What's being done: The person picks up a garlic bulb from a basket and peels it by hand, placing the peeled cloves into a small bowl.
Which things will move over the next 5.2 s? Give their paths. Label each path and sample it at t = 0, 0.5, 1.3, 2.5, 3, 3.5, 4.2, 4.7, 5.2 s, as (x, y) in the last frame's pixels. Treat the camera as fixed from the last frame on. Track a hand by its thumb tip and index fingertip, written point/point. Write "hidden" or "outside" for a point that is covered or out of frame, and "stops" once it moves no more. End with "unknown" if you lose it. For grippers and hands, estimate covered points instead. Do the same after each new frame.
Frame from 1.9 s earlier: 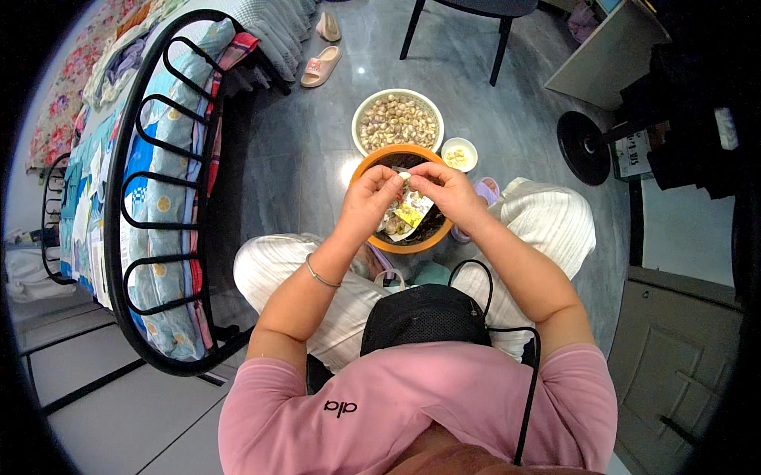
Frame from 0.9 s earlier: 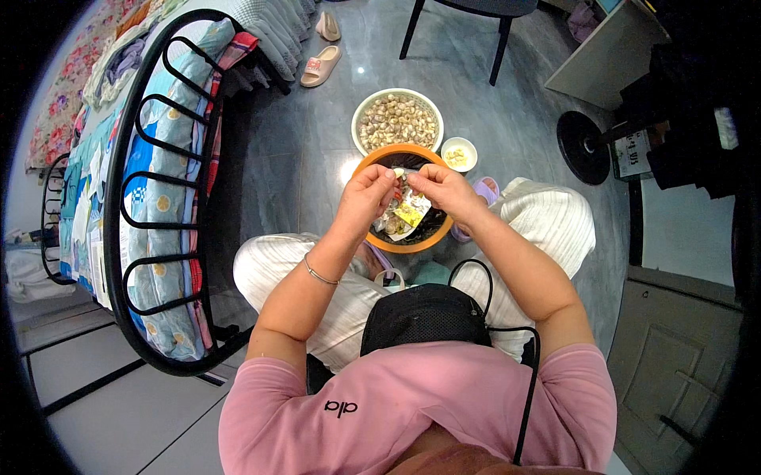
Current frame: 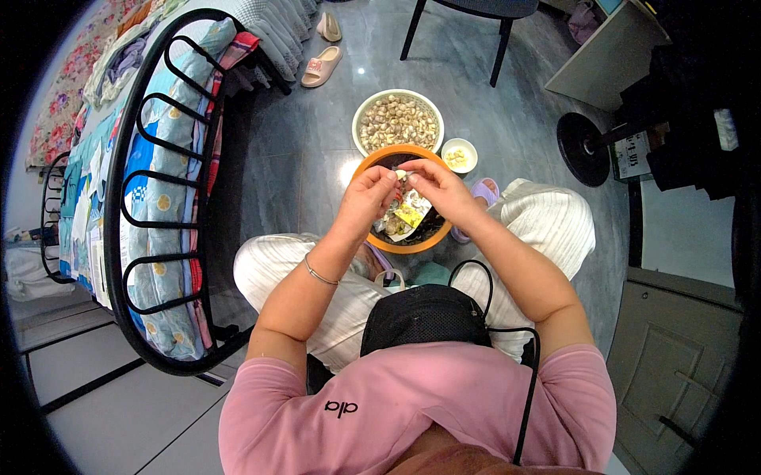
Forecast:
left hand: (392, 170)/(395, 182) (375, 161)/(409, 170) (380, 162)/(410, 168) (397, 175)/(400, 183) (400, 178)/(400, 185) (397, 174)/(398, 182) (402, 178)/(402, 184) (398, 175)/(407, 179) (398, 177)/(411, 183)
right hand: (408, 178)/(403, 169) (435, 159)/(424, 158) (411, 186)/(410, 179) (414, 179)/(412, 182) (415, 183)/(416, 184) (414, 180)/(412, 181) (414, 185)/(415, 183) stops

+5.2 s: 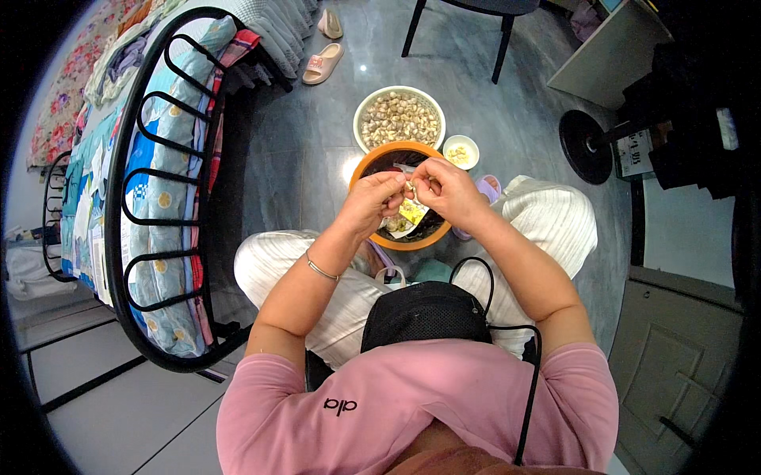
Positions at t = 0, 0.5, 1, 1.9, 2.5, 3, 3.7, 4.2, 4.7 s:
left hand: (400, 173)/(413, 180) (402, 176)/(415, 179) (402, 174)/(419, 176) (397, 169)/(408, 170) (401, 173)/(409, 173) (404, 177)/(414, 173) (408, 186)/(415, 183) (413, 195)/(418, 193) (403, 181)/(404, 178)
right hand: (418, 182)/(421, 178) (419, 180)/(423, 176) (431, 164)/(428, 165) (414, 179)/(418, 173) (417, 178)/(421, 173) (420, 174)/(419, 175) (421, 177)/(419, 182) (421, 176)/(419, 182) (421, 167)/(417, 168)

